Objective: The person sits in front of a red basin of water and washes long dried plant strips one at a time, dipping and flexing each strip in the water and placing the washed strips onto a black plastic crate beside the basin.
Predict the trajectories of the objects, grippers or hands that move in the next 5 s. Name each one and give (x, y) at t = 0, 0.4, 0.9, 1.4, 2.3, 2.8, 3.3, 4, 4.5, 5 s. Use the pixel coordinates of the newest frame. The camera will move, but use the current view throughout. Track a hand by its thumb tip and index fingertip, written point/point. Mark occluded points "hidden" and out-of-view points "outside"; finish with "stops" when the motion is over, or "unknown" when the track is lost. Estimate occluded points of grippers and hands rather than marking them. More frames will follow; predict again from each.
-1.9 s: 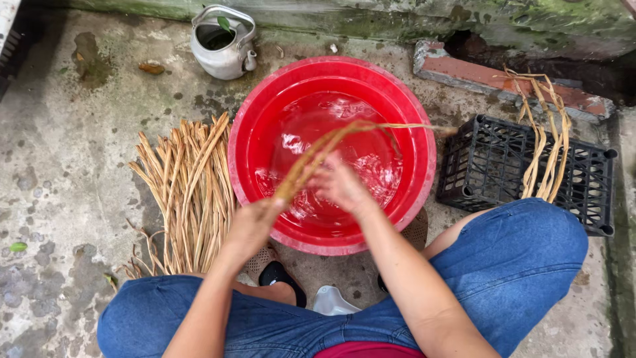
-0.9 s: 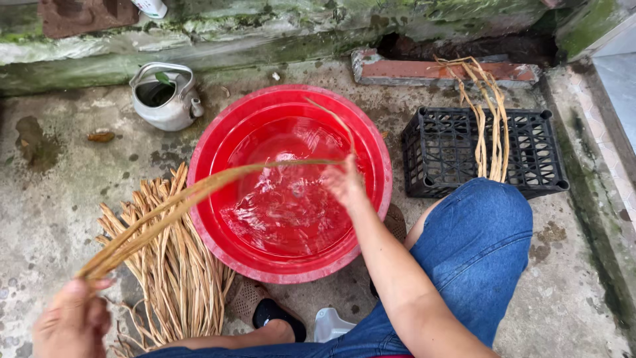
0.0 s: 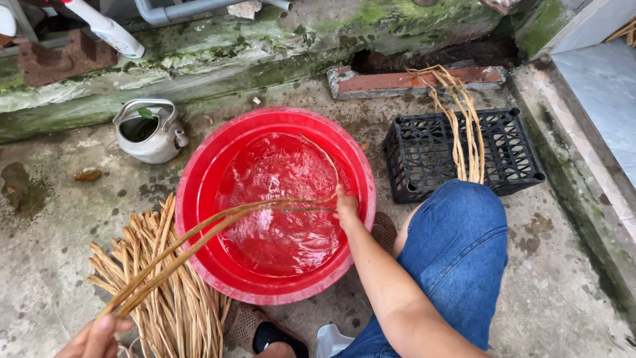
pair of long dried plant strips: (224, 217) (302, 231) (323, 242) (272, 227) (277, 228) (272, 240) (273, 247) (297, 257) (278, 250) (227, 268)
left hand: (121, 312)/(132, 325) (216, 274)/(226, 282) (246, 264)/(241, 252) (270, 225)/(259, 213) (276, 237)/(279, 233) (270, 247)/(271, 232) (281, 249)/(278, 233) (293, 268)/(293, 282) (282, 264)/(288, 269) (231, 263)/(242, 251)
right hand: (334, 179)/(346, 186) (240, 279)/(232, 263) (305, 227)/(303, 223) (268, 194)/(260, 202) (320, 173)/(306, 181) (344, 162)/(338, 163) (270, 219)/(266, 229) (319, 179)/(310, 195) (276, 218)/(271, 225) (292, 208)/(278, 236)

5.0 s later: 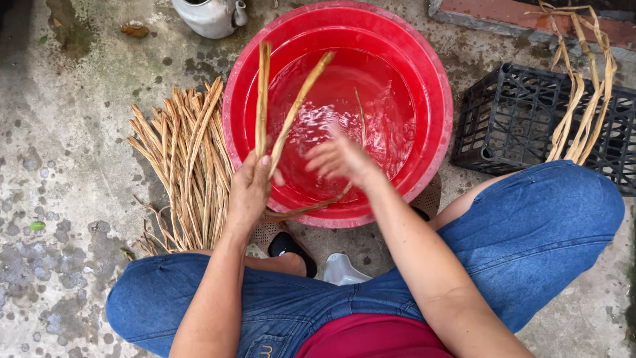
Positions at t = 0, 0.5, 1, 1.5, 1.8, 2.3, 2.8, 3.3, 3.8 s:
pair of long dried plant strips: (264, 164) (331, 186) (306, 158) (358, 48) (339, 60) (474, 78) outside (595, 133) (596, 146)
left hand: (269, 160)/(281, 152) (323, 197)/(317, 211) (298, 169)/(296, 171) (256, 126)/(241, 95) (286, 141)/(281, 118) (292, 142)/(287, 117) (293, 159)/(290, 136) (284, 173)/(280, 152) (274, 184)/(269, 163)
right hand: (341, 125)/(317, 150) (374, 113)/(359, 119) (327, 144)/(313, 119) (389, 138)/(398, 106) (355, 175)/(343, 164) unknown

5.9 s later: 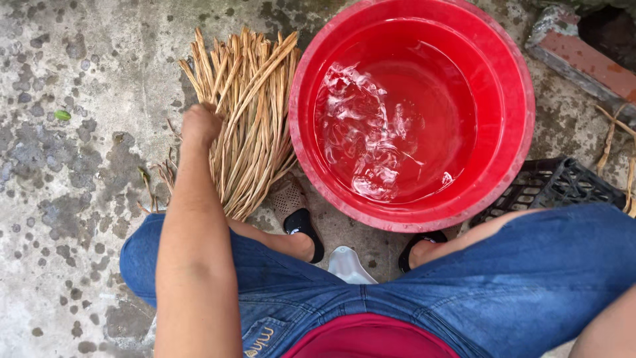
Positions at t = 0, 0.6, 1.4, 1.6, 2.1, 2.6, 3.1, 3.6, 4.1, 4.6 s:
pair of long dried plant strips: hidden hidden (374, 93) (404, 61) (366, 77) (391, 65) (401, 50) (463, 110) (430, 82) (437, 109)
left hand: (224, 113)/(215, 107) (256, 124)/(236, 114) (352, 98)/(353, 74) (400, 93)/(415, 62) (378, 151)/(382, 135) (378, 156)/(370, 152) (387, 125)/(391, 139) (414, 173)/(408, 184) (347, 146)/(351, 148) (386, 162)/(380, 176)

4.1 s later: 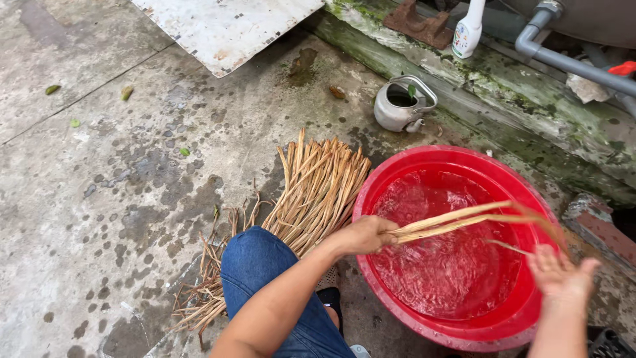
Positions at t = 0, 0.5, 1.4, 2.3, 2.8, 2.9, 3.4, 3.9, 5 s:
pair of long dried plant strips: (477, 214) (479, 241) (445, 230) (448, 251) (447, 180) (458, 195) (478, 273) (428, 237) (419, 247)
left hand: (398, 242)/(400, 245) (428, 267)/(419, 279) (340, 187)/(344, 199) (361, 215)/(362, 224) (354, 201)/(361, 206) (389, 232)/(398, 233) (413, 274)/(397, 288) (350, 199)/(353, 213) (411, 254)/(406, 248)
right hand: (595, 260)/(559, 251) (475, 233)/(465, 236) (633, 317)/(608, 303) (546, 273)/(538, 269) (527, 249)/(491, 241) (468, 233)/(436, 229) (501, 258)/(496, 258) (542, 273)/(532, 268) (481, 254)/(480, 244)

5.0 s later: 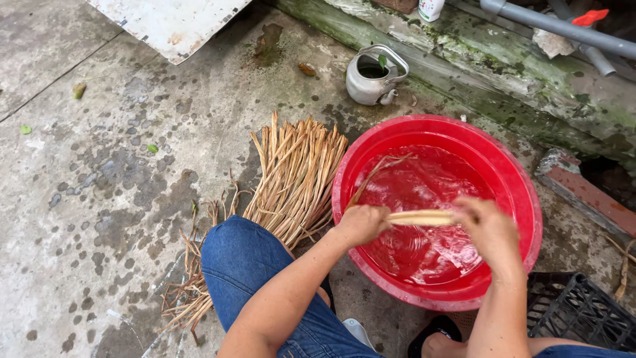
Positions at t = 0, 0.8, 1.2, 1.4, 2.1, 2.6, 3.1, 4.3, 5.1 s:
pair of long dried plant strips: (397, 217) (413, 238) (408, 221) (416, 225) (400, 208) (419, 240) (406, 220) (462, 186) (398, 197)
left hand: (391, 224)/(386, 219) (413, 249)/(416, 250) (403, 232)/(406, 237) (411, 239)/(407, 246) (392, 223)/(397, 222) (414, 253)/(410, 255) (407, 227)/(406, 232) (406, 211)/(404, 211) (391, 228)/(390, 220)
right hand: (457, 216)/(456, 206) (438, 214)/(432, 217) (451, 207)/(429, 203) (416, 205)/(409, 205) (482, 211)/(451, 203) (434, 215)/(430, 213) (425, 203)/(410, 200) (487, 190)/(487, 193) (407, 209)/(406, 197)

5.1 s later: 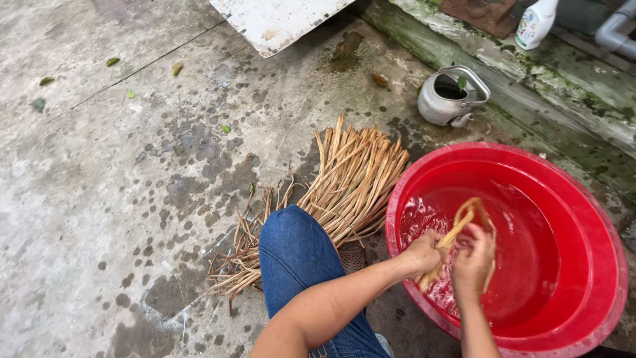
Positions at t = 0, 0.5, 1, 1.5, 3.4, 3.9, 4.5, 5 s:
pair of long dried plant strips: (459, 224) (498, 279) (466, 241) (454, 186) hidden outside hidden hidden
left hand: (446, 253)/(444, 245) (487, 301)/(473, 317) (417, 216)/(420, 228) (425, 253)/(422, 239) (420, 229)/(425, 229) (411, 229)/(413, 229) (409, 179)/(408, 178) (327, 172)/(328, 170)
right hand: (467, 238)/(468, 226) (502, 244)/(497, 241) (592, 284)/(580, 274) (461, 239)/(447, 233) unknown

